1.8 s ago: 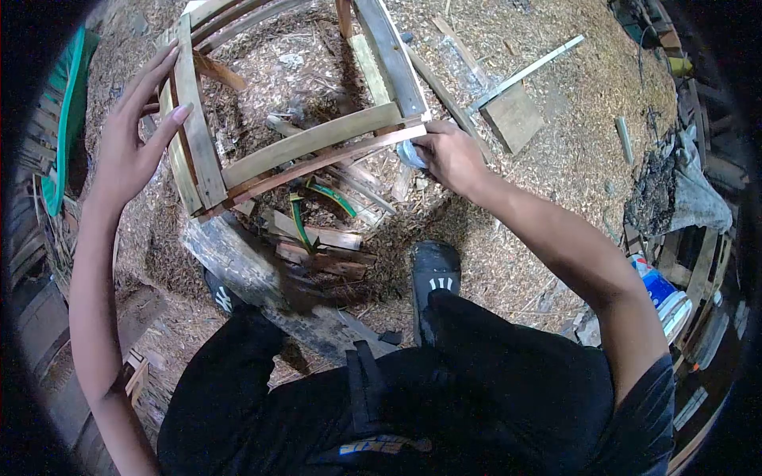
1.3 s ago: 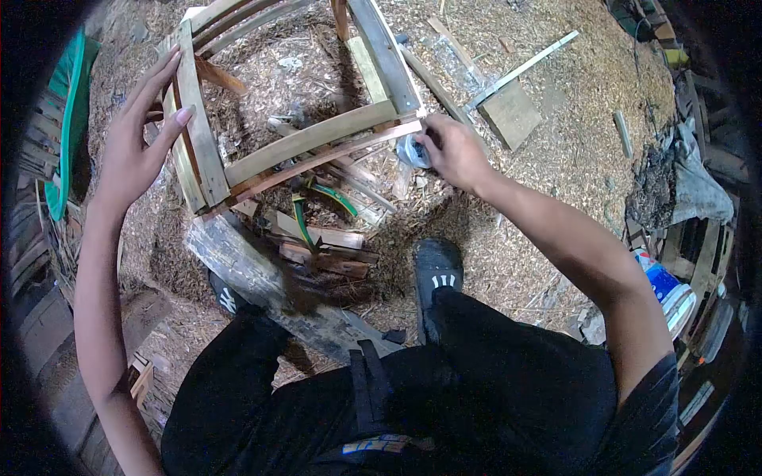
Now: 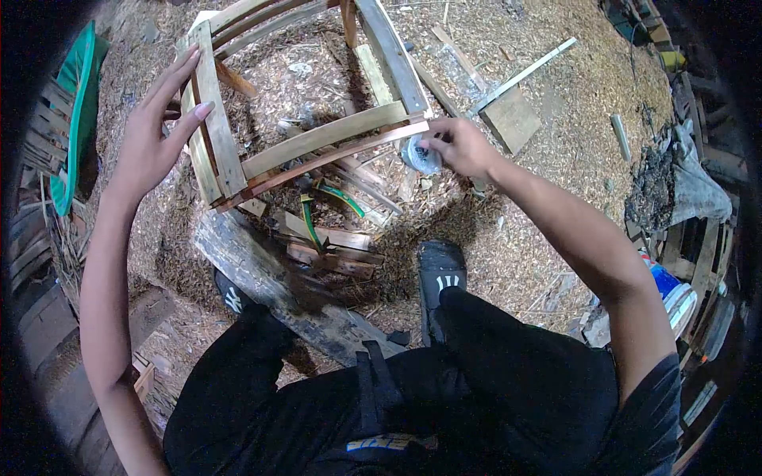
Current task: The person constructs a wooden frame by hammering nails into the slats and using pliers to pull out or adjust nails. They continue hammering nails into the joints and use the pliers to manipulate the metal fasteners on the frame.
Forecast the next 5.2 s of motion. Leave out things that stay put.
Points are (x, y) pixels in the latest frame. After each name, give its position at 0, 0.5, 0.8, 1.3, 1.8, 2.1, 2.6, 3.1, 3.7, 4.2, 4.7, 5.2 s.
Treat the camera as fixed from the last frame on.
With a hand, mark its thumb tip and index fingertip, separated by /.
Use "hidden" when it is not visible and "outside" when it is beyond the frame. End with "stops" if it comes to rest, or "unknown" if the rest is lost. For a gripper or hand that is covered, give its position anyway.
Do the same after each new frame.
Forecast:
small metal nail: hidden (438, 135) (441, 129) (487, 64) outside (189, 16) (192, 28) (195, 27) (201, 26) (193, 30) stops
left hand: (196, 104)/(199, 54) (200, 104)/(201, 55) (202, 105)/(199, 55) (205, 105)/(191, 55) (206, 108)/(193, 64) (204, 114)/(189, 68) (204, 112)/(189, 67) (203, 113)/(188, 70) (204, 112)/(189, 68) (204, 111)/(192, 68) (197, 99)/(189, 63) (190, 35)/(191, 27)
right hand: (421, 145)/(424, 145) (438, 133)/(436, 149) (445, 126)/(439, 137) (490, 55)/(486, 59) outside (190, 19)/(190, 10) (192, 22)/(195, 17) (193, 24)/(199, 17) (201, 24)/(209, 17) (194, 28)/(200, 20) (196, 28)/(197, 21) (195, 22)/(200, 20)

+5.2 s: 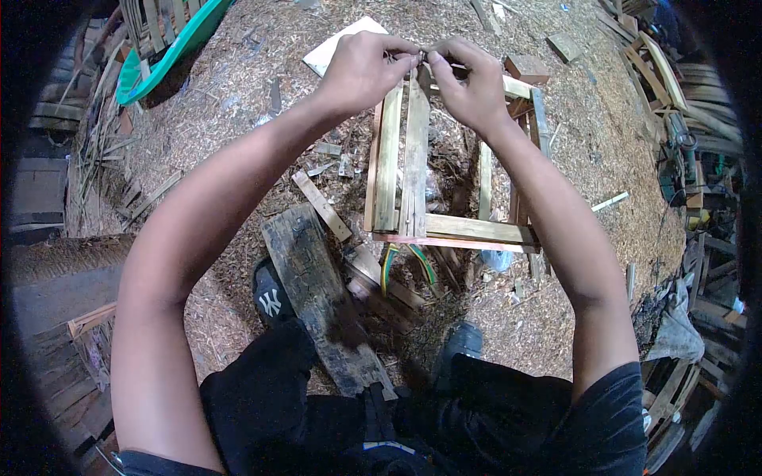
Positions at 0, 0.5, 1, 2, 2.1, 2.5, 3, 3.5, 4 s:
wooden-handled hammer: (559, 232) (559, 232) (559, 232) (559, 232) (559, 232) (536, 209) (608, 113) (509, 71) (521, 69)
right hand: (434, 56)/(433, 56) (442, 51)/(436, 53) (440, 53)/(435, 56) (590, 135)/(579, 135) (565, 169)/(559, 170) (523, 214)/(525, 212) (597, 129)/(591, 101) (520, 105)/(493, 63) (522, 103)/(500, 60)

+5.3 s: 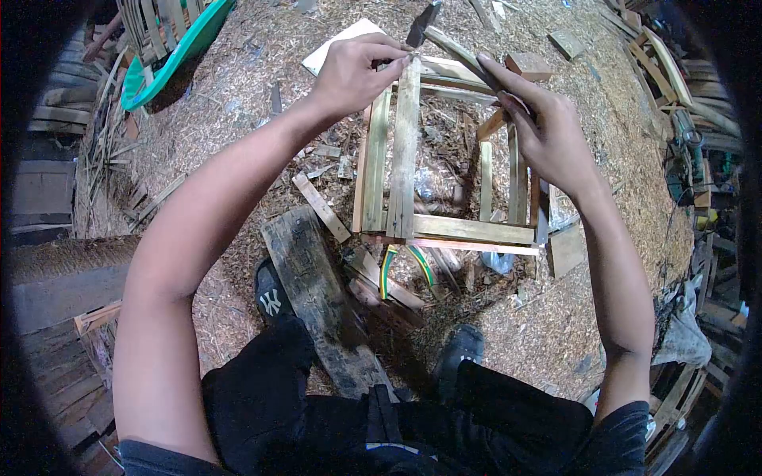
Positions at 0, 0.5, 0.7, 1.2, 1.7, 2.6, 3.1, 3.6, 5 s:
wooden-handled hammer: (474, 63) (472, 66) (473, 59) (478, 49) (475, 65) (473, 44) (478, 61) (482, 31) (460, 75)
left hand: (407, 60)/(405, 52) (407, 61)/(404, 53) (407, 61)/(404, 53) (405, 63)/(404, 54) (404, 62)/(400, 55) (416, 83)/(385, 30) stops
right hand: (507, 101)/(482, 62) (507, 102)/(480, 60) (508, 102)/(479, 60) (511, 95)/(482, 50) (511, 102)/(480, 59) (510, 99)/(481, 49) (529, 107)/(481, 55) (517, 84)/(480, 30) (511, 117)/(473, 58)

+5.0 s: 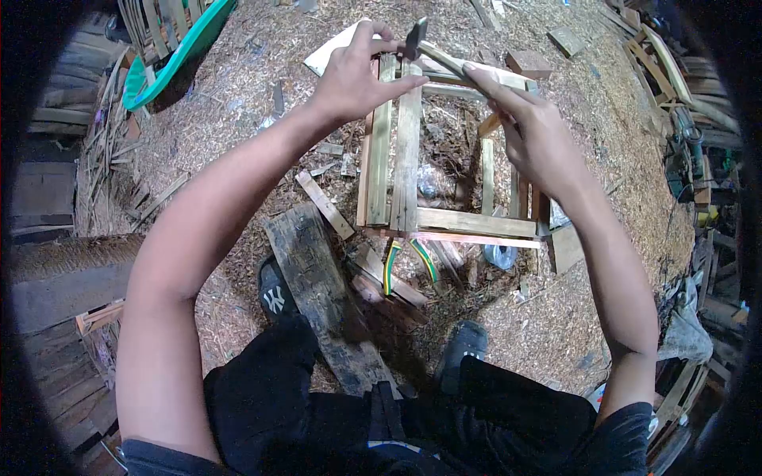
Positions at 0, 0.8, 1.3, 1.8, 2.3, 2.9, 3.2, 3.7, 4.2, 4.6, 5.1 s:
wooden-handled hammer: (464, 71) (493, 27) (468, 70) (494, 19) (477, 50) (474, 69) (461, 72) (494, 28) (471, 71) (472, 52) (494, 28)
left hand: (420, 82)/(386, 33) (419, 86)/(386, 38) (420, 84)/(386, 35) (422, 89)/(388, 35) (423, 90)/(384, 34) (413, 96)/(402, 46) (411, 93)/(400, 48) (412, 96)/(399, 52) (415, 95)/(401, 50) (415, 99)/(400, 53) (416, 100)/(399, 47)
right hand: (513, 113)/(475, 56) (520, 84)/(486, 36) (510, 112)/(473, 67) (512, 90)/(485, 36) (509, 98)/(477, 50) (510, 109)/(479, 62) (509, 104)/(473, 55) (516, 95)/(490, 41) (504, 108)/(474, 67) (505, 108)/(468, 62) (519, 74)/(494, 21)

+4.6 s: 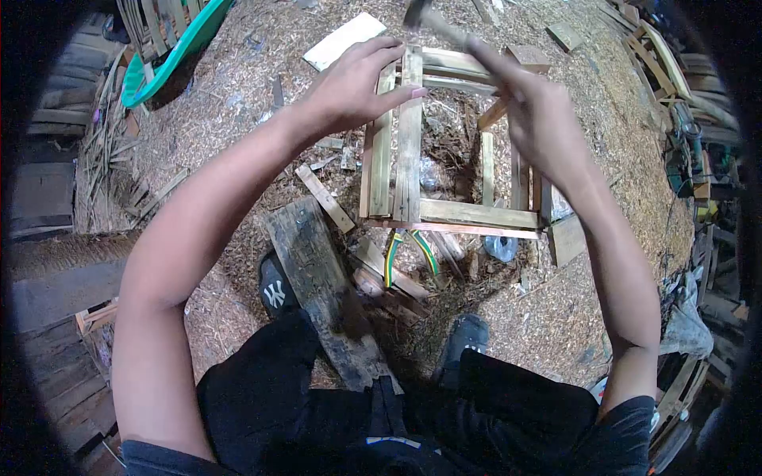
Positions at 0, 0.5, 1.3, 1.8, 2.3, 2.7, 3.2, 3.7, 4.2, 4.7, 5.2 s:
wooden-handled hammer: (472, 44) (493, 20) (478, 56) (490, 64) (489, 67) (488, 67) (488, 67) (488, 79) (480, 78) (473, 62) (471, 60)
left hand: (415, 91)/(400, 46) (416, 92)/(399, 40) (417, 94)/(401, 47) (413, 63)/(408, 37) (415, 58)/(415, 50) (417, 55)/(415, 47) (418, 56)/(414, 45) (414, 103)/(409, 36) (408, 119)/(410, 37) stops
right hand: (505, 99)/(468, 54) (519, 66)/(494, 13) (505, 102)/(478, 53) (511, 96)/(496, 59) (507, 89)/(493, 54) (507, 93)/(492, 58) (509, 92)/(493, 57) (526, 104)/(505, 66) (514, 87)/(484, 58) (509, 69)/(481, 41) (510, 74)/(483, 40)

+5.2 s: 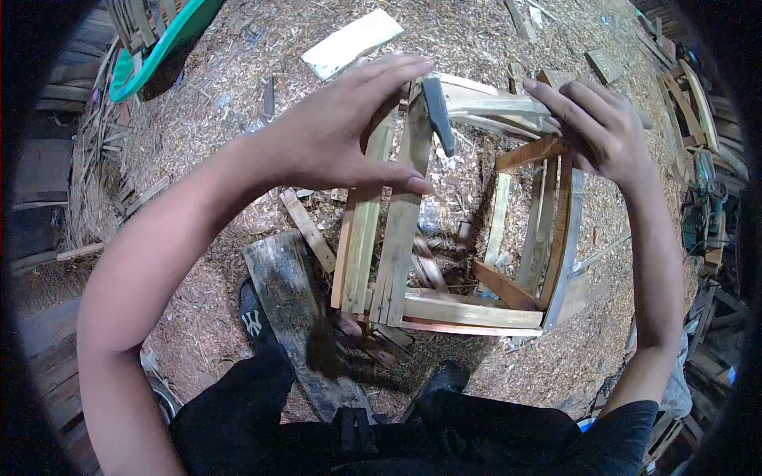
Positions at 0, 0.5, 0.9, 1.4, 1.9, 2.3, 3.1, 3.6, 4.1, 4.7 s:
wooden-handled hammer: (510, 107) (508, 118) (500, 108) (513, 71) (590, 188) (567, 205) (513, 239) (513, 239) hidden hidden
green and yellow pliers: (384, 333) (384, 333) (384, 333) (384, 333) (384, 333) (384, 333) (376, 336) (373, 350) outside (434, 207)
left hand: (404, 177)/(433, 64) (407, 179)/(430, 60) (413, 182)/(400, 54) (414, 176)/(397, 74) (366, 164)/(370, 90) (333, 205)/(337, 154) (297, 236)/(309, 193) (285, 207)/(294, 165) (294, 160)/(303, 116) (408, 232)/(379, 93)
right hand: (555, 131)/(531, 81) (557, 135)/(528, 90) (552, 138)/(528, 92) (550, 106)/(529, 61) (586, 186)/(579, 185) (529, 240)/(535, 227) (407, 305)/(416, 285) (411, 333)/(412, 296) (493, 412)/(471, 373) (509, 190)/(433, 143)

